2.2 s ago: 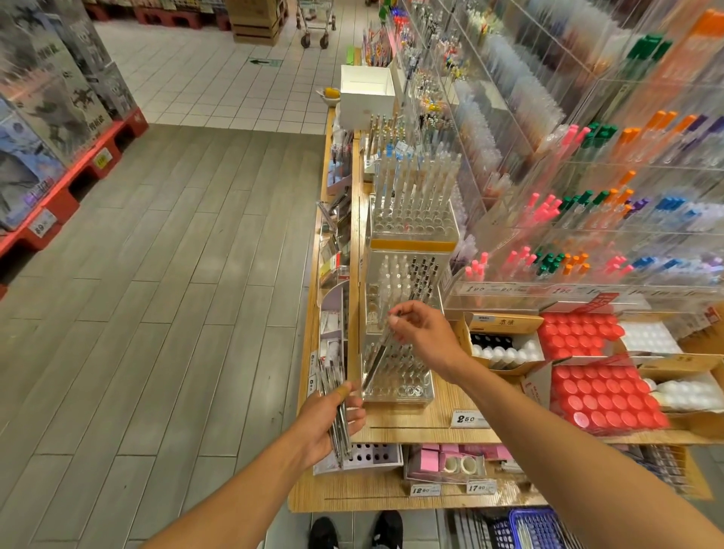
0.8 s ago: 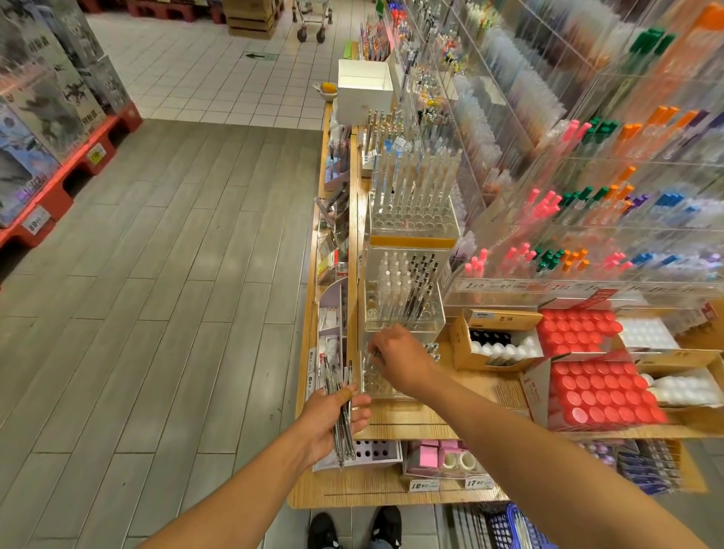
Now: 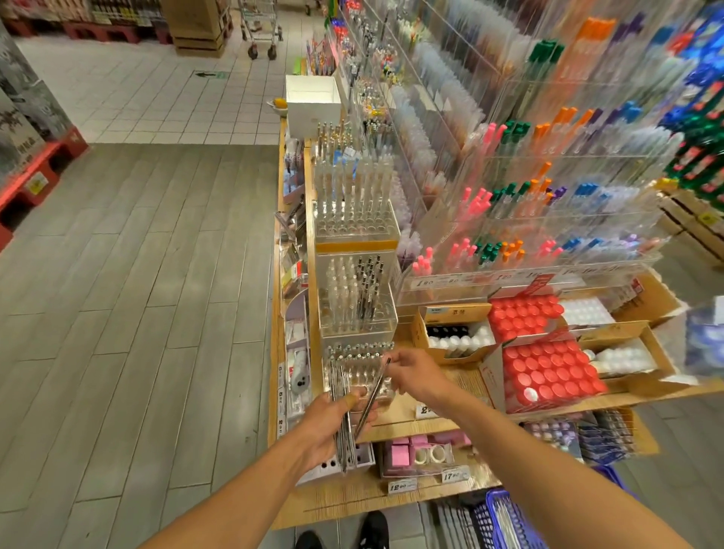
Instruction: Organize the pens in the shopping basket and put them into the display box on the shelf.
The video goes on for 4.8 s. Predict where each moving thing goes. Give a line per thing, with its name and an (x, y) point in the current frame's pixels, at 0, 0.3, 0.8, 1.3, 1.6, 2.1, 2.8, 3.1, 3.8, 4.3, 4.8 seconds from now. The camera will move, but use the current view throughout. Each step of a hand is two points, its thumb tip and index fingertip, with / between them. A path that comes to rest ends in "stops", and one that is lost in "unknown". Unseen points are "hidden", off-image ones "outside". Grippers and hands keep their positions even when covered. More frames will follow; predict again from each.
small bunch of silver pens: (343, 421) (336, 428) (327, 431) (335, 431) (341, 432) (351, 432) (346, 435) (339, 434) (339, 429) (348, 426) hidden
silver pen: (372, 398) (405, 360) (390, 364) (388, 373) hidden hidden hidden hidden hidden hidden hidden
silver pen: hidden hidden hidden hidden hidden (362, 411) (378, 375) (386, 371) (380, 376) hidden hidden
silver pen: hidden hidden hidden hidden hidden hidden hidden hidden hidden (358, 409) (378, 369)
left hand: (361, 394)/(365, 397) (353, 407)/(361, 409) (344, 408)/(349, 406) (354, 410)/(359, 407) (362, 409)/(365, 405) (372, 402)/(382, 405) (358, 407)/(358, 406) (350, 412)/(354, 407) (354, 406)/(360, 404) (366, 397)/(372, 392) (332, 397)/(345, 397)
right hand: (384, 369)/(381, 372) (420, 341)/(418, 336) (396, 354)/(393, 344) (390, 367)/(389, 361) (391, 371)/(395, 360) (368, 385)/(357, 378) (394, 340)/(389, 339) (390, 346)/(386, 340) (380, 365)/(375, 359) (361, 380)/(360, 372) (389, 343)/(386, 341)

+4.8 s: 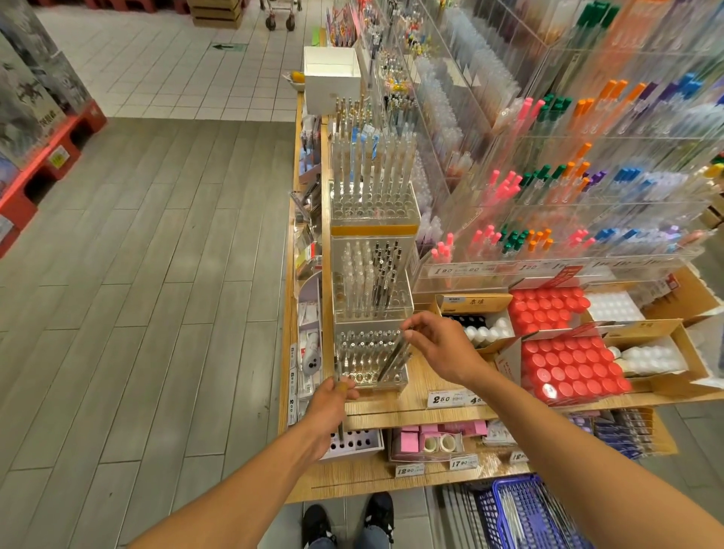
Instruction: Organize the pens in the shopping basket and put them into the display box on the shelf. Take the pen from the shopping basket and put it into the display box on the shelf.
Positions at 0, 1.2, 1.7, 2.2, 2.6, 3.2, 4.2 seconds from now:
silver pen: (339, 405) (362, 364) (371, 365) (372, 365) hidden hidden hidden
left hand: (343, 383)/(356, 384) (372, 366)/(371, 362) (376, 365)/(373, 356) (382, 364)/(373, 358) (370, 370)/(375, 381) (451, 441)/(459, 454) outside
right hand: (404, 332)/(401, 330) (389, 357)/(381, 347) (403, 359)/(397, 349) (406, 359)/(404, 347) (425, 358)/(423, 358) (566, 496)/(538, 492) outside

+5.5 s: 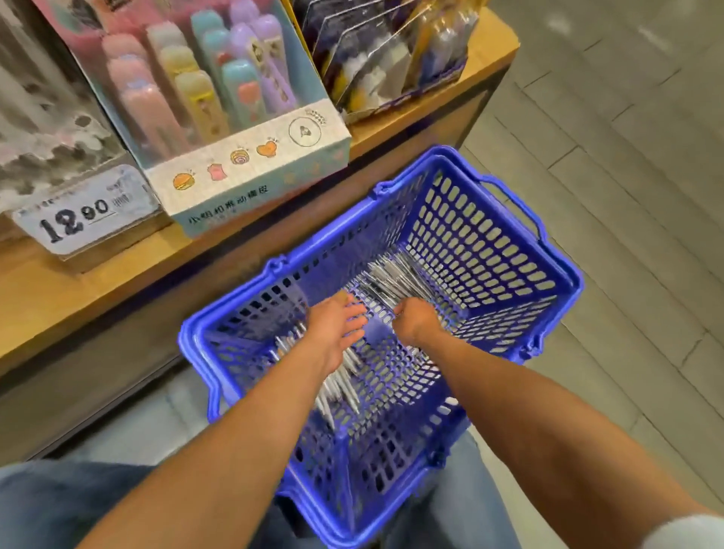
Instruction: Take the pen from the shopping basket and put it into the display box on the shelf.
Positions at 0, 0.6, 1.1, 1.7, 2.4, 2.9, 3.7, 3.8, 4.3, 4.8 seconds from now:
large bunch of silver pens: (396, 281) (396, 281) (368, 343) (360, 351) (362, 354) (363, 350) (357, 350) (357, 349) (362, 345) (355, 345)
left hand: (346, 294)/(358, 300) (355, 303)/(364, 307) (351, 313)/(357, 310) (348, 314)/(342, 320) (352, 316)/(338, 325) (357, 313)/(345, 324) (351, 316)/(332, 328) (353, 317)/(336, 328) (360, 305)/(337, 327) (353, 316)/(347, 326)
right hand: (401, 323)/(399, 319) (396, 326)/(396, 317) (377, 337)/(385, 339) (406, 327)/(402, 316) (393, 297)/(399, 294) (398, 315)/(399, 306) (404, 309)/(401, 296) (405, 313)/(402, 301) (355, 332)/(360, 329) (400, 303)/(403, 299)

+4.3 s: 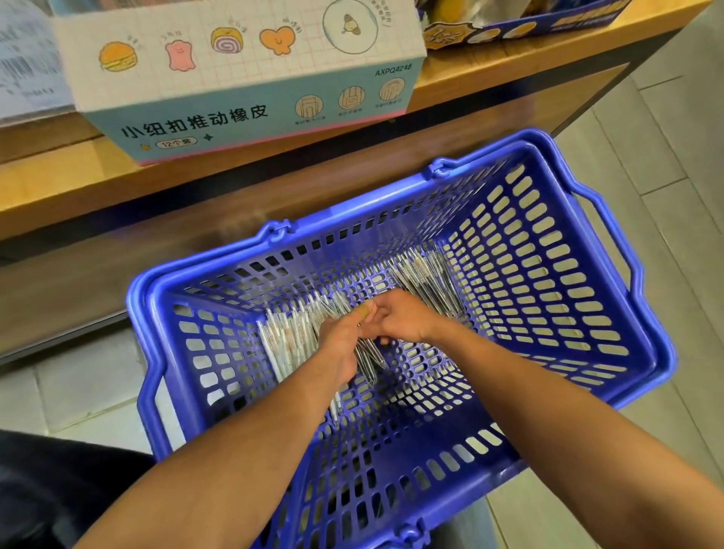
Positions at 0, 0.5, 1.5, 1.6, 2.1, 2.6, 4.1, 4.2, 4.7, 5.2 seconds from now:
large bunch of silver pens: (362, 349) (353, 346) (353, 346) (353, 345) (360, 341) (350, 339) stops
left hand: (372, 303)/(339, 317) (361, 312)/(351, 319) (353, 315)/(354, 324) (355, 311)/(349, 321) (370, 289)/(335, 311) (357, 309)/(349, 316) (363, 312)/(338, 316) (363, 312)/(343, 317) (371, 297)/(342, 313) (361, 308)/(336, 315)
right hand: (357, 334)/(364, 331) (419, 311)/(423, 306) (423, 310)/(427, 302) (422, 314)/(427, 307) (359, 332)/(364, 326) (425, 301)/(426, 291) (420, 296)/(426, 291) (428, 302)/(433, 291) (367, 316)/(374, 314) (429, 288)/(434, 283)

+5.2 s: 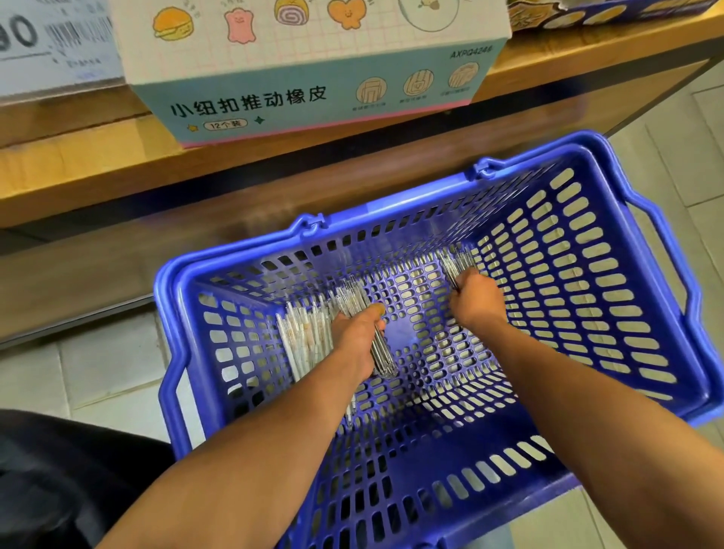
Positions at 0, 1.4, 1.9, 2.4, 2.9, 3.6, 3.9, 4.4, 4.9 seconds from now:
silver pen: hidden hidden hidden hidden hidden hidden hidden (468, 269) (455, 287)
left hand: (383, 308)/(357, 313) (385, 313)/(365, 316) (389, 311)/(350, 314) (388, 315)/(366, 319) (395, 299)/(371, 314) (388, 314)/(376, 318) (396, 299)/(377, 314) (388, 313)/(381, 317) (392, 320)/(379, 324)
right hand: (455, 292)/(460, 287) (420, 309)/(426, 303) (379, 330)/(385, 331) (461, 307)/(467, 300) (376, 329)/(378, 325) (456, 304)/(464, 301) (395, 322)/(393, 319) (463, 286)/(470, 276) (459, 299)/(472, 289)

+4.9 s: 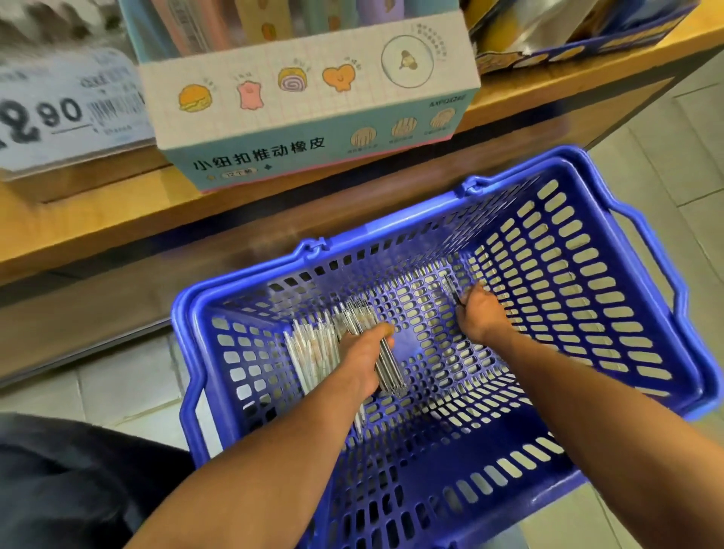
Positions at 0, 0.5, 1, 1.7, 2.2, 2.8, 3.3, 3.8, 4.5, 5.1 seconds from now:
large bunch of silver pens: (376, 349) (346, 353) hidden hidden hidden hidden hidden hidden hidden hidden
silver pen: (456, 295) (467, 318) hidden hidden hidden hidden hidden hidden hidden hidden
left hand: (395, 331)/(384, 335) (380, 333)/(356, 333) unknown
right hand: (461, 308)/(472, 297) (465, 301)/(456, 303) unknown

